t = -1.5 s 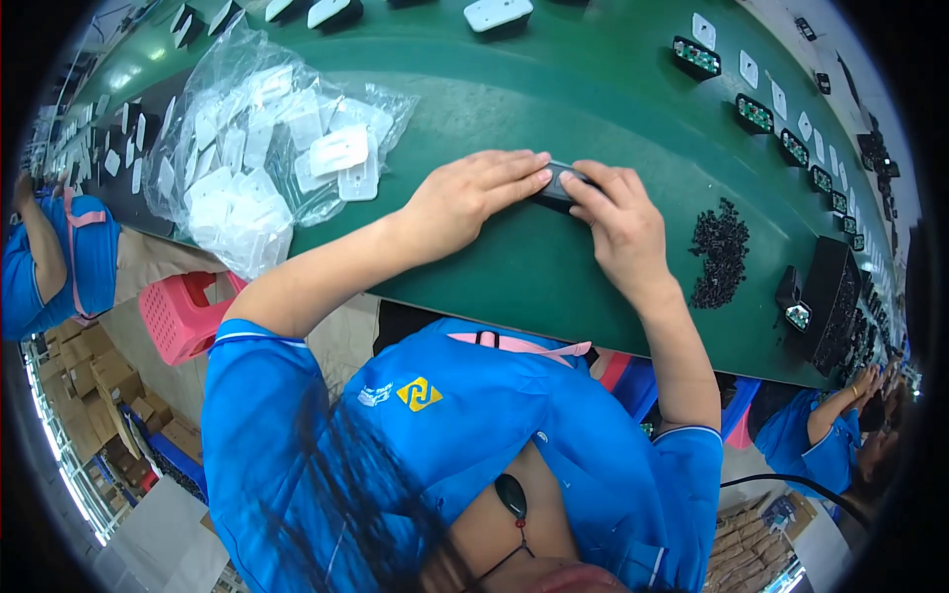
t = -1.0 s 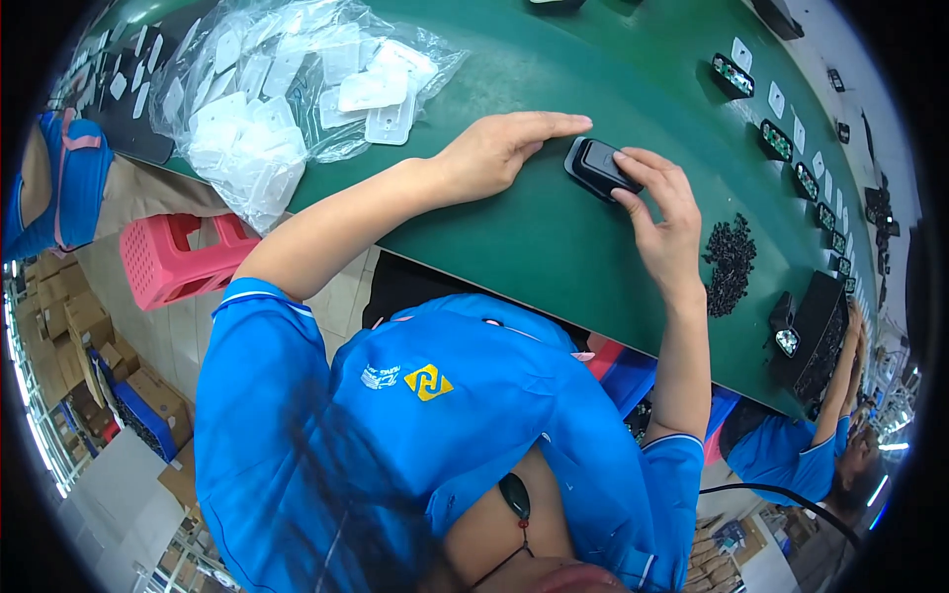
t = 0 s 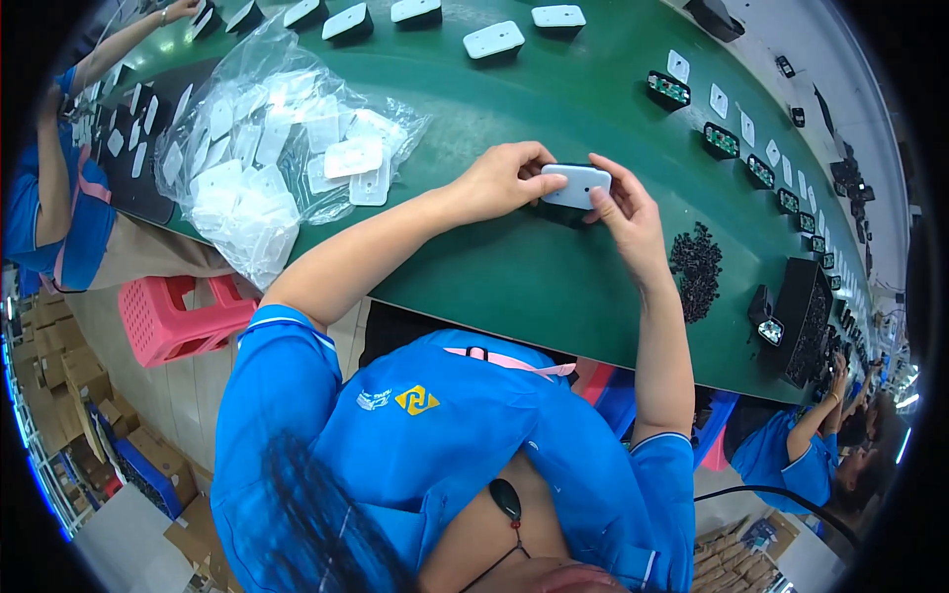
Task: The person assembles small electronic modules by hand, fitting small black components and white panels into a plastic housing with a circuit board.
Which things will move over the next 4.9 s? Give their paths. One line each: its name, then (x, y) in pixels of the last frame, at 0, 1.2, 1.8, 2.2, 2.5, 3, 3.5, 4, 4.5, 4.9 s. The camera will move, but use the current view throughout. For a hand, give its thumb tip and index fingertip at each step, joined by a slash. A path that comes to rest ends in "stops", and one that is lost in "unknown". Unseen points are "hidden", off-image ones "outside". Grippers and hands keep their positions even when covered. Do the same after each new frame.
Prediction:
black housing with circuit board: (568, 209) (567, 89) (574, 71) stops
white plastic panel: (575, 185) (568, 73) (613, 45) stops
black housing with circuit board: (667, 90) (667, 90) (689, 68) (725, 81) (722, 82) (694, 50) (679, 48) (676, 52) (680, 51) (653, 66)
white plastic panel: (678, 65) (678, 65) (678, 65) (679, 64) (682, 65) (679, 44) hidden hidden hidden (662, 56)
left hand: (560, 182)/(552, 171) (549, 70)/(524, 47) (654, 44)/(620, 21) (652, 82)/(658, 53) (655, 77)/(675, 65) (649, 56)/(670, 43) (631, 62)/(662, 53) (635, 64)/(656, 55) (652, 68)/(658, 50) (635, 62)/(620, 67)
right hand: (591, 187)/(590, 159) (717, 193)/(725, 180) (675, 83)/(689, 62) (722, 81)/(721, 81) (717, 96)/(722, 88) (691, 81)/(692, 60) (675, 78)/(674, 57) (670, 79)/(667, 59) (667, 64)/(662, 56) (693, 92)/(696, 81)

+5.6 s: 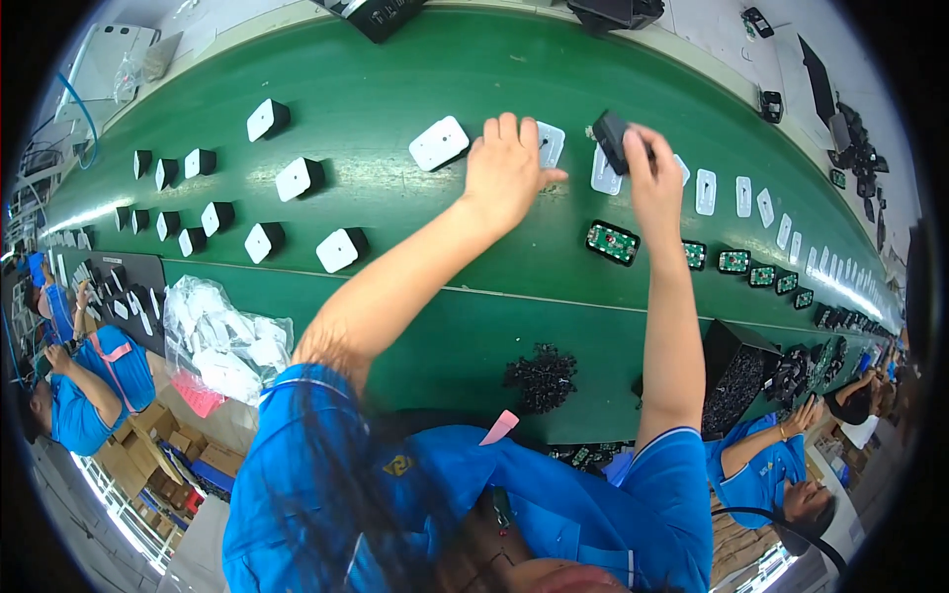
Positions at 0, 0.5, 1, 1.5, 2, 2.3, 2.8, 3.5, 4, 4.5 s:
black housing with circuit board: (612, 141) (612, 111) (555, 149) (543, 149) (515, 210) (495, 224) (478, 214) hidden hidden hidden
white plastic panel: (547, 145) (562, 157) (541, 163) (531, 192) (520, 224) (497, 240) (484, 230) (498, 234) (510, 238) (510, 238)
black housing with circuit board: (612, 242) (612, 242) (612, 242) (612, 242) (612, 242) (612, 242) (601, 243) (624, 229) (608, 168) (596, 169)
left hand: (555, 173)/(526, 127) (534, 168)/(554, 138) (507, 167)/(532, 130) (502, 174)/(534, 144) (509, 224)/(503, 205) (487, 237)/(483, 228) (468, 218)/(445, 196) (574, 164)/(589, 141) (548, 157)/(583, 140) (547, 167)/(594, 151)
right hand: (627, 136)/(624, 130) (619, 123)/(623, 97) (574, 168)/(568, 134) (561, 170)/(551, 141) (526, 230)/(530, 191) (508, 251)/(525, 214) (592, 246)/(608, 227) (617, 243)/(638, 220) (618, 186)/(620, 158) (612, 184)/(605, 157)

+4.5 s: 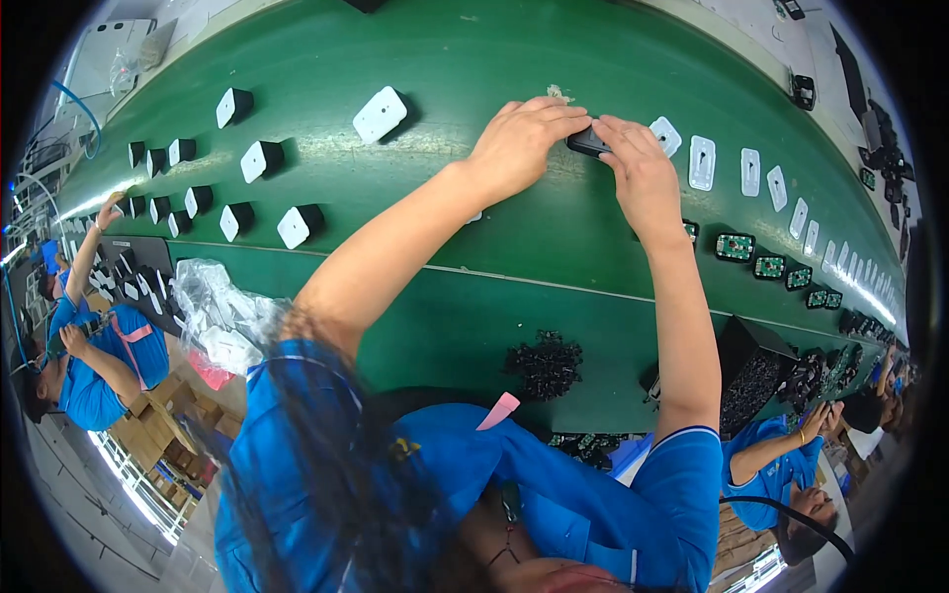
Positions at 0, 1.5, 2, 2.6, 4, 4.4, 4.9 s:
black housing with circuit board: (589, 139) (605, 195) stops
black housing with circuit board: (690, 231) (684, 236) (673, 250) (666, 220) (651, 213) (645, 214) (639, 210)
white plastic panel: (664, 136) (664, 136) (675, 202) (651, 213) (647, 227) hidden hidden
left hand: (533, 136)/(585, 118) (581, 127)/(548, 100) (631, 197)/(652, 177) (607, 209)/(647, 180) (610, 200)/(645, 182) (591, 199)/(640, 185) (583, 196)/(635, 188)
right hand: (606, 156)/(597, 125) (660, 237)/(678, 217) (655, 258)/(680, 235) (661, 238)/(673, 210) (653, 218)/(656, 191) (644, 225)/(653, 199) (638, 227)/(646, 200)

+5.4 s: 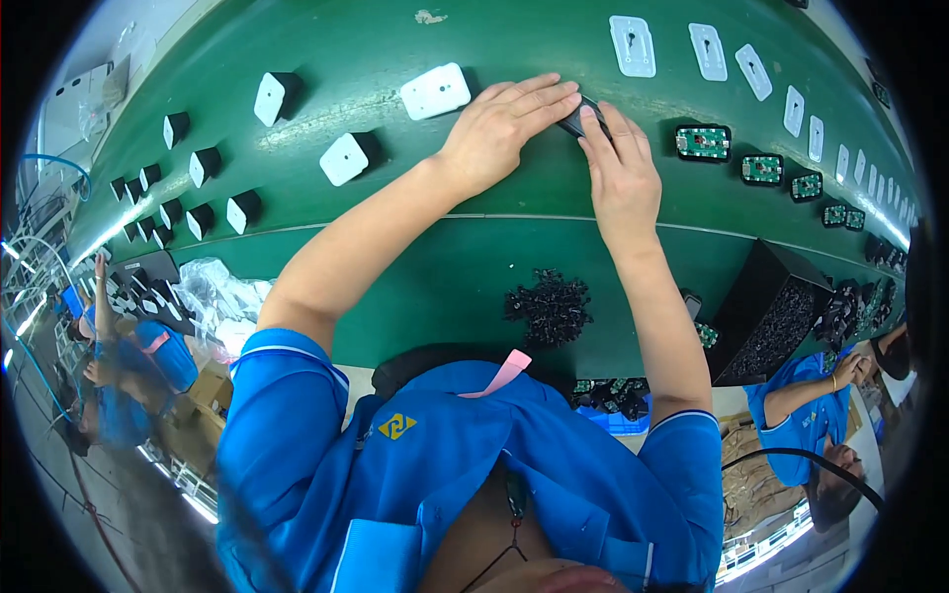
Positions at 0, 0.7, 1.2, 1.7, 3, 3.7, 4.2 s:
black housing with circuit board: (583, 117) (593, 107) (552, 164) hidden (517, 148) stops
black housing with circuit board: (703, 142) (703, 142) (703, 142) (681, 151) (668, 153) (668, 153) (666, 105)
white plastic panel: (633, 46) (633, 46) (633, 46) (652, 45) (634, 35) (616, 47) (602, 58)
left hand: (520, 126)/(574, 99) (567, 115)/(579, 79) (544, 154)/(532, 137) (631, 75)/(588, 31) (599, 86)/(589, 37) (565, 75)/(596, 43) (564, 67)/(592, 36)
right hand: (591, 143)/(586, 113) (603, 100)/(599, 81) (655, 157)/(664, 115) (651, 134)/(671, 132) (749, 18)/outside (702, 75)/(719, 61) (670, 130)/(681, 97)

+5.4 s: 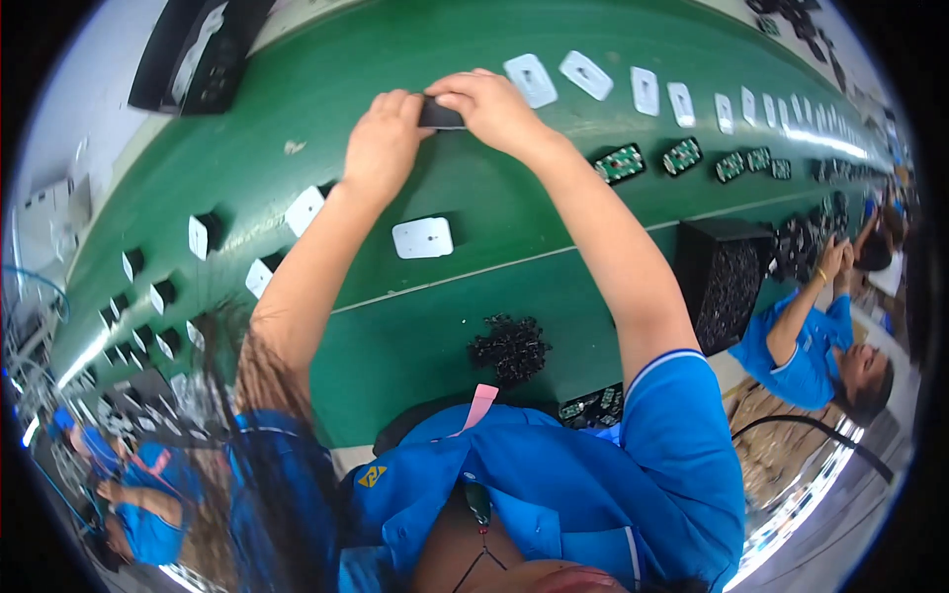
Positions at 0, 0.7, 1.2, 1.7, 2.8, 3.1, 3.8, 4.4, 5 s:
black housing with circuit board: (440, 113) (388, 103) stops
white plastic panel: (442, 127) (377, 98) stops
black housing with circuit board: hidden hidden hidden hidden (212, 445) (207, 434) (210, 416) (217, 423) (217, 423)
black housing with circuit board: hidden hidden hidden hidden (183, 407) (183, 407) (183, 407) (183, 407) (176, 373)
white plastic panel: hidden hidden hidden hidden (185, 421) (185, 421) (185, 421) (171, 431) (160, 392)
white plastic panel: hidden hidden hidden hidden (166, 421) (166, 421) (166, 421) (166, 421) (155, 375)
left hand: (426, 134)/(420, 99) (374, 106)/(349, 88) (554, 488)/(562, 478) (426, 408)/(432, 403) (368, 437)/(363, 436) (211, 420)/(199, 431) (203, 408)/(205, 405) (178, 415)/(167, 425) (167, 383)/(154, 383)
right hand: (441, 99)/(433, 90) (569, 311)/(570, 298) (530, 404)/(529, 400) (449, 428)/(468, 421) (468, 378)/(474, 367) (456, 393)/(451, 378) (347, 434)/(333, 434) (190, 428)/(182, 437) (179, 393)/(170, 389)

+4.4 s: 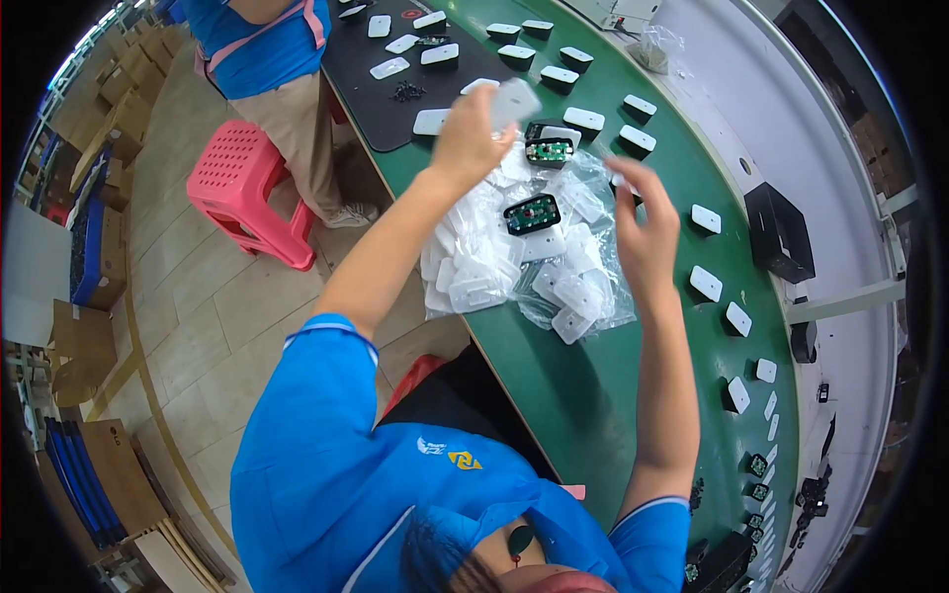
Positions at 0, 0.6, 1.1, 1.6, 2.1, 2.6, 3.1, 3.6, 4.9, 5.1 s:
black housing with circuit board: (531, 213) (531, 213) (531, 213) (531, 213) (524, 231) (651, 439) (652, 416) (633, 394) (646, 410) (638, 413)
black housing with circuit board: (549, 150) (534, 141) (578, 219) (623, 317) (654, 364) (670, 394) (670, 394) (727, 453) (735, 458) (735, 458)
white plastic panel: (512, 104) (493, 93) (725, 327) (727, 413) (694, 459) (712, 466) (717, 489) stops
white plastic panel: (477, 86) (485, 88) (717, 322) (714, 364) (710, 396) stops
left hand: (513, 126)/(493, 92) (488, 108)/(494, 85) (713, 330)/(724, 310) (556, 183)/(564, 164) (496, 232)/(516, 200) (638, 448)/(653, 422) (660, 392)/(644, 411) (639, 377)/(633, 377) (623, 420)/(664, 386) (637, 404)/(657, 387)
right hand: (622, 194)/(612, 166) (521, 139)/(530, 125) (758, 337)/(757, 328) (702, 415)/(726, 399) (638, 381)/(649, 373) (664, 458)/(683, 451) (673, 428)/(689, 417) (700, 454)/(723, 447) (667, 428)/(669, 420) (672, 436)/(675, 433)

